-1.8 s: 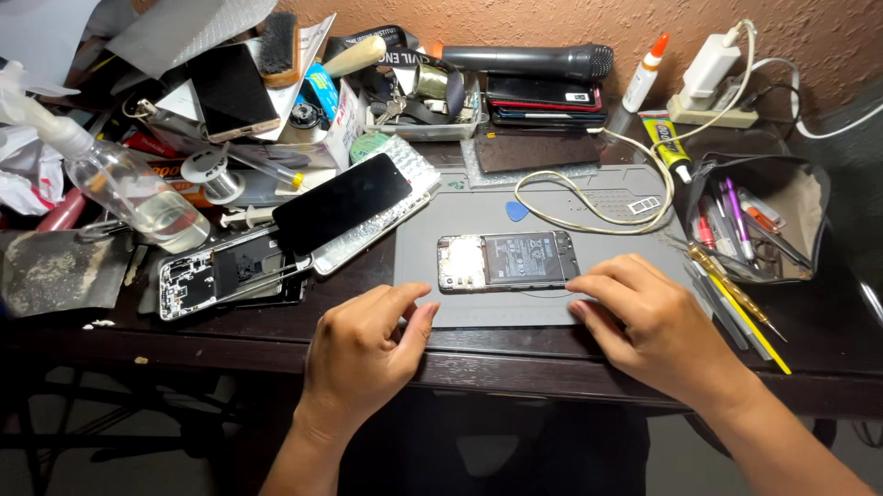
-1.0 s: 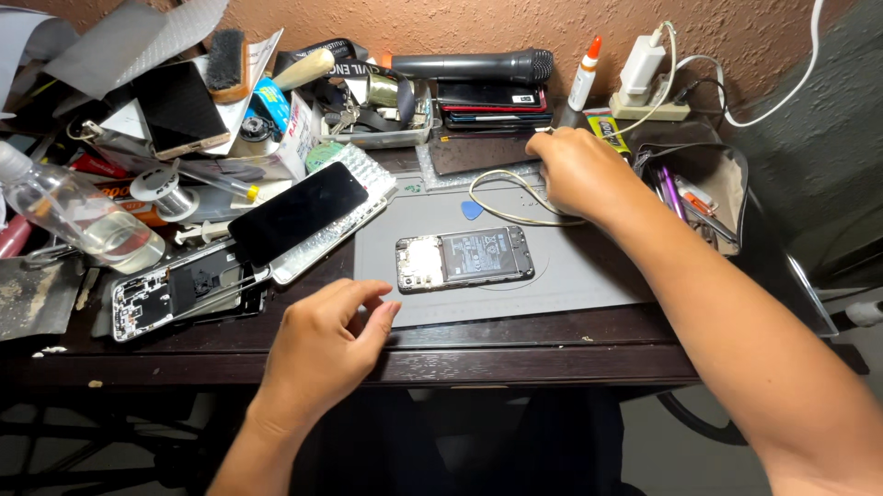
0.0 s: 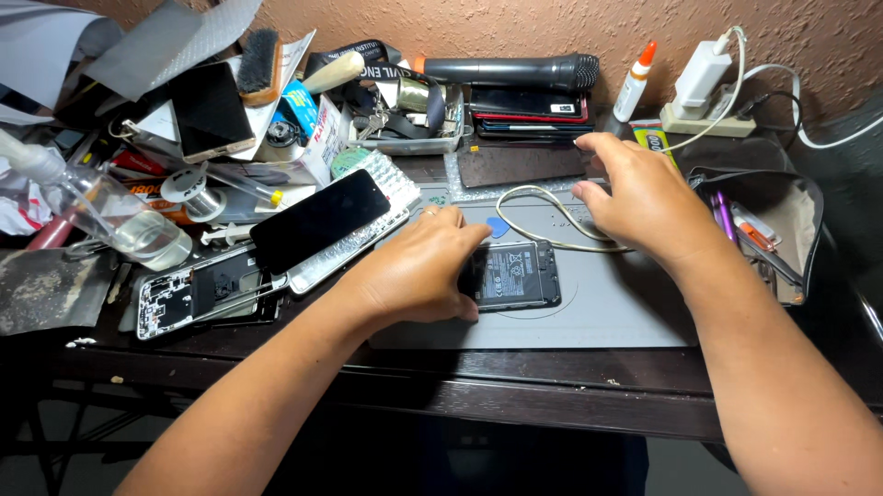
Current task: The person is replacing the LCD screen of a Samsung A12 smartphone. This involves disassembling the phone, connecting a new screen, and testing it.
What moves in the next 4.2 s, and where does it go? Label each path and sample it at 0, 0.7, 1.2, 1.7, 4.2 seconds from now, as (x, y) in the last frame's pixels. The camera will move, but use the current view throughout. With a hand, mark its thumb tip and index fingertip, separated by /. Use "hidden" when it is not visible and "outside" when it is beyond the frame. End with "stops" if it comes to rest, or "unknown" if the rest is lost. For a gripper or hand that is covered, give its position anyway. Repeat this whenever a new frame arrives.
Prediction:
opened phone chassis with black battery: (494, 277) (503, 273) (125, 255) (154, 281) (185, 286)
left hand: (471, 317)/(475, 250) (480, 275)/(475, 258) (148, 253)/(159, 251) (179, 321)/(160, 242) (156, 336)/(170, 259)
right hand: (584, 187)/(579, 142) (566, 204)/(561, 169) (560, 208)/(551, 174) (565, 214)/(555, 185) unknown

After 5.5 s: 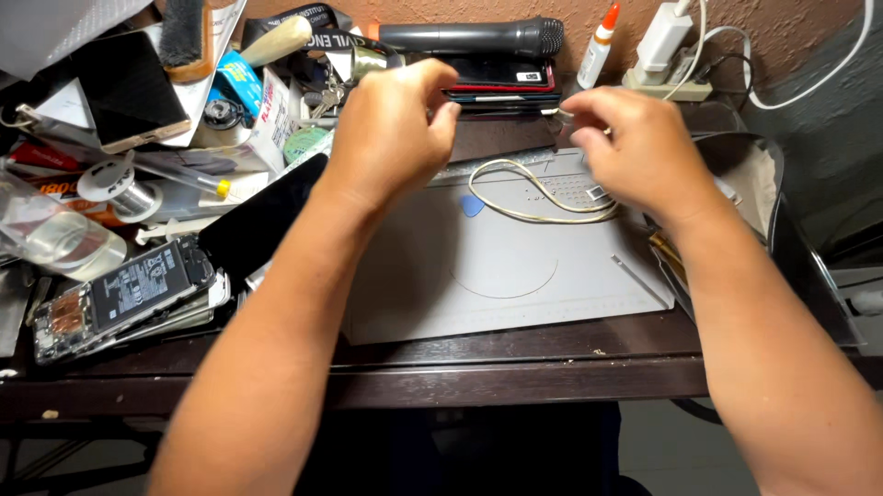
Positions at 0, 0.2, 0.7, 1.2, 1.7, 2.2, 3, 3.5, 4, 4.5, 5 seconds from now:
phone with new screen and yellow sticker: (499, 138) (499, 138) (499, 138) (484, 142) (484, 128) (459, 103) (436, 99) (427, 89) (469, 118) (440, 113) (478, 158)
left hand: (452, 124)/(456, 96) (425, 141)/(432, 122) (407, 129)/(417, 114) (409, 131)/(417, 113) (424, 131)/(429, 116) (462, 119)/(452, 137) (420, 109)/(403, 113) (408, 100)/(398, 105) (457, 111)/(461, 98) (501, 122)/(464, 105) (490, 198)/(506, 111)
right hand: (583, 132)/(565, 106) (545, 146)/(526, 113) (515, 164)/(485, 119) (500, 168)/(476, 116) (499, 162)/(480, 101) (477, 149)/(469, 64) (604, 78)/(586, 57) (576, 102)/(560, 90) (523, 140)/(502, 121) (495, 164)/(481, 133) (529, 134)/(507, 132)

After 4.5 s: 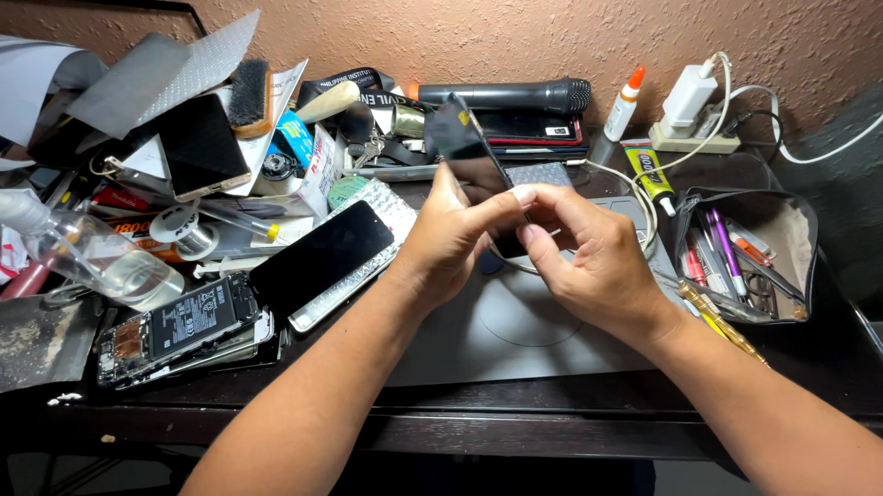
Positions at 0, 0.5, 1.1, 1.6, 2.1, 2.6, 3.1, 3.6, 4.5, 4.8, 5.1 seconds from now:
phone with new screen and yellow sticker: (476, 172) (512, 212) (523, 228) (518, 222) (522, 216) (509, 214) (506, 220) (530, 229) (527, 227) (528, 212) (517, 209)
left hand: (535, 184)/(499, 164) (522, 253)/(538, 170) (526, 263)/(555, 223) (507, 262)/(564, 211) (499, 236)/(568, 211) (486, 180)/(562, 199) (495, 185)/(559, 210) (536, 228)/(553, 203) (540, 207)/(554, 226) (548, 210)/(540, 206) (523, 195)/(523, 174)
right hand: (528, 221)/(515, 192) (560, 195)/(540, 192) (543, 209)/(532, 208) (585, 167)/(574, 164) (576, 179)/(563, 176) (580, 176)/(567, 173) (568, 187)/(563, 163) (567, 181)/(564, 161) (556, 179)/(555, 153) (557, 176)/(560, 150) (557, 187)/(548, 176)

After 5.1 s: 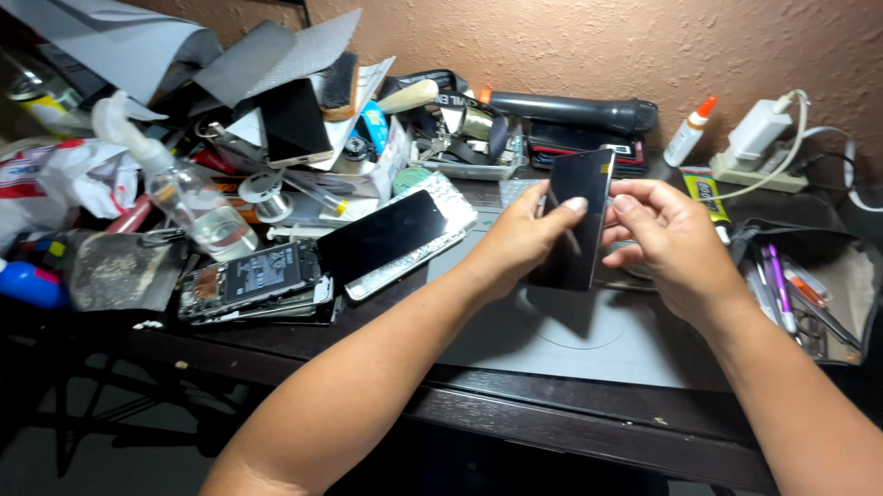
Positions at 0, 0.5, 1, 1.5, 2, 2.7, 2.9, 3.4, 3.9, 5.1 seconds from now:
phone with new screen and yellow sticker: (574, 219) (589, 215) (594, 211) (558, 170) (530, 158) (507, 170) (508, 173) (500, 177) (505, 187) (506, 189)
white charging cable: (635, 285) (635, 285) (635, 285) (635, 285) (608, 291) (628, 317) (631, 321) (600, 305) (709, 277) (700, 300)
left hand: (585, 205)/(584, 186) (568, 214)/(568, 174) (573, 210)/(573, 172) (569, 177)/(589, 159) (543, 156)/(556, 142) (511, 153)/(532, 131) (510, 152)/(536, 130) (513, 160)/(539, 142) (505, 161)/(538, 149) (504, 163)/(537, 148)
right hand: (618, 202)/(609, 192) (618, 204)/(615, 193) (625, 198)/(621, 190) (599, 144)/(591, 139) (652, 185)/(657, 168) (681, 183)/(654, 169) (675, 203)/(656, 178) (620, 234)/(595, 229) (570, 258)/(560, 266) (569, 255)/(560, 265)

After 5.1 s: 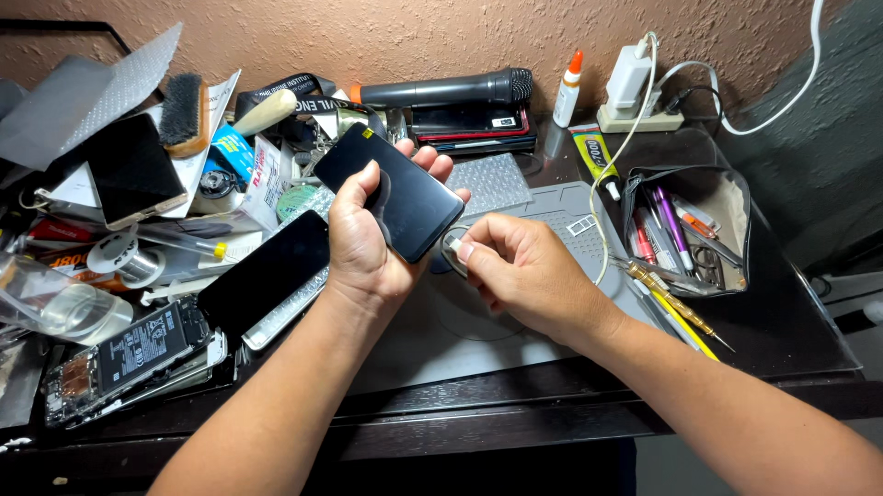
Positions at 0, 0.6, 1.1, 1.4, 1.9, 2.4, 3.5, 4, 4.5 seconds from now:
phone with new screen and yellow sticker: (389, 193) (390, 191) (398, 167) stops
white charging cable: (603, 262) (600, 261) (601, 252) (602, 250) (598, 247) (597, 244) (588, 240) stops
left hand: (378, 168)/(411, 142) (379, 166)/(409, 137) (426, 192)/(430, 125) (439, 193)/(441, 138) (447, 194)/(451, 151) (451, 196)/(454, 154) (451, 235)/(460, 173) stops
right hand: (462, 251)/(456, 263) (463, 252)/(458, 266) (474, 239)/(473, 256) (480, 239)/(474, 252) stops

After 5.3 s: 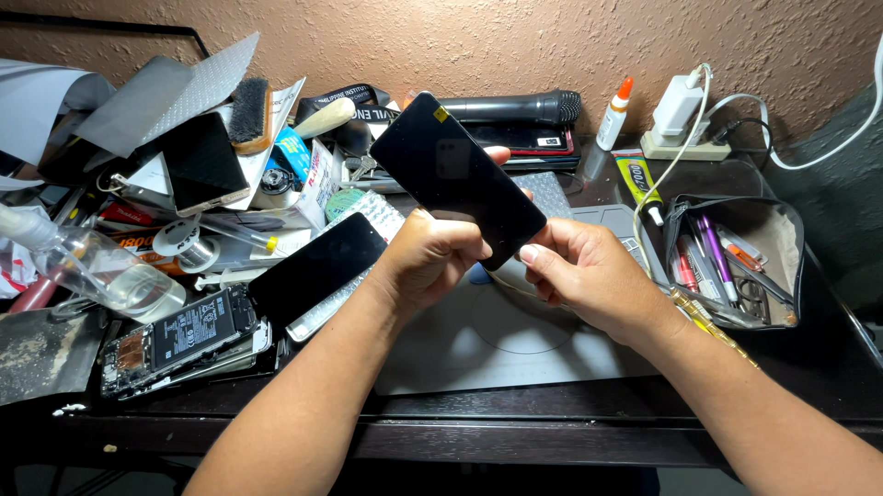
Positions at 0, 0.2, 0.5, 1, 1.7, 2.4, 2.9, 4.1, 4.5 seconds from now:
phone with new screen and yellow sticker: (458, 180) (458, 180) (459, 180) (461, 185) (463, 191) (467, 183) (478, 168) (455, 158) (464, 165)
white charging cable: (644, 258) (644, 257) (645, 257) (638, 254) (509, 332) (514, 324) (514, 324) (514, 324) (570, 326)
left hand: (500, 260)/(511, 212) (499, 261)/(508, 217) (498, 263)/(504, 224) (495, 264)/(495, 231) (492, 250)/(497, 155) (501, 246)/(475, 242) (512, 241)/(505, 193) (502, 224)/(500, 199) (512, 233)/(507, 189)
right hand: (526, 254)/(518, 265) (526, 255)/(517, 265) (526, 255)/(518, 265) (526, 257)/(518, 266) (506, 283)/(535, 178) (508, 261)/(538, 174) (515, 244)/(556, 160) (551, 218)/(557, 189) (555, 213)/(556, 211)

